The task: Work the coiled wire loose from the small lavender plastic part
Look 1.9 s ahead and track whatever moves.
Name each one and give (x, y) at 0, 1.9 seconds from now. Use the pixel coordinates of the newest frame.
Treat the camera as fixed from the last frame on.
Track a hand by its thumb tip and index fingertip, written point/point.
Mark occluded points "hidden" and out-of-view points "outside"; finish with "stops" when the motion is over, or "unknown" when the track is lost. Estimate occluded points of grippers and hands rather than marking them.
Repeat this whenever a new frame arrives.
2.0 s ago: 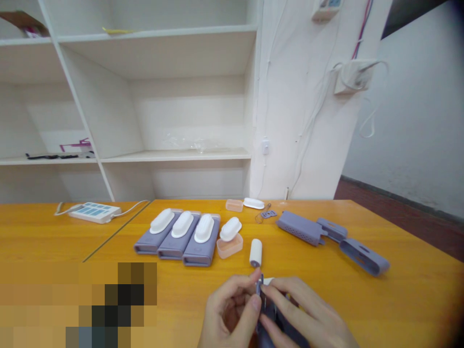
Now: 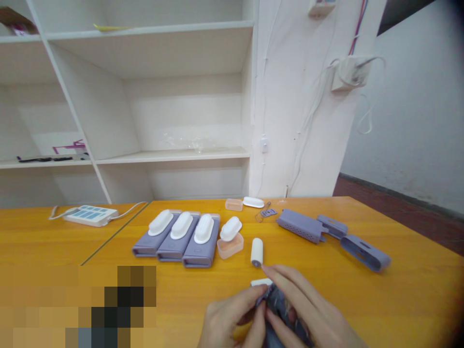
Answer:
small lavender plastic part: (265, 298) (266, 309)
left hand: (263, 307)/(271, 292) (267, 318)/(255, 325)

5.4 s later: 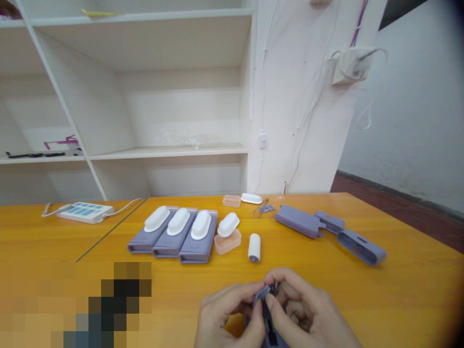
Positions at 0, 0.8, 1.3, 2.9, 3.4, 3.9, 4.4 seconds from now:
small lavender plastic part: (264, 293) (263, 307) (266, 307) (257, 303) (252, 291) (260, 299) (261, 304)
coiled metal wire spring: (294, 311) (294, 317) (295, 320) (290, 315) (306, 305) (311, 322) (315, 325)
left hand: (261, 303)/(272, 289) (261, 316)/(262, 322) (266, 312)/(268, 323) (265, 309)/(250, 309) (261, 289)/(237, 288) (268, 301)/(250, 303) (271, 307)/(252, 312)

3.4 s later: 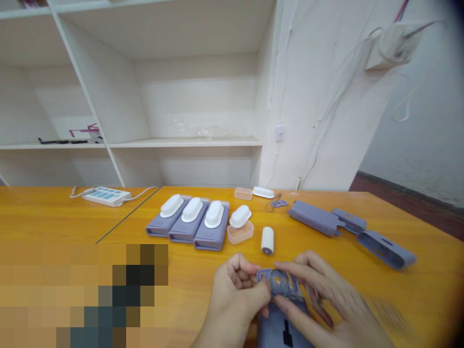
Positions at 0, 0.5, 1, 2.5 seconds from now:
small lavender plastic part: (270, 280) (279, 288) (281, 293) (280, 295)
coiled metal wire spring: (330, 300) (335, 317) (339, 320) (348, 327)
left hand: (281, 279)/(254, 276) (291, 291)/(268, 291) (295, 297)/(271, 300) (298, 301)/(273, 306)
right hand: (283, 296)/(276, 273) (288, 298)/(286, 294) (289, 299)/(291, 309) (287, 292)/(296, 312)

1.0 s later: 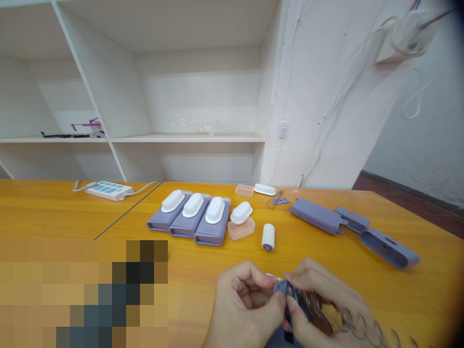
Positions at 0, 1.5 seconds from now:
coiled metal wire spring: (341, 317) (349, 324)

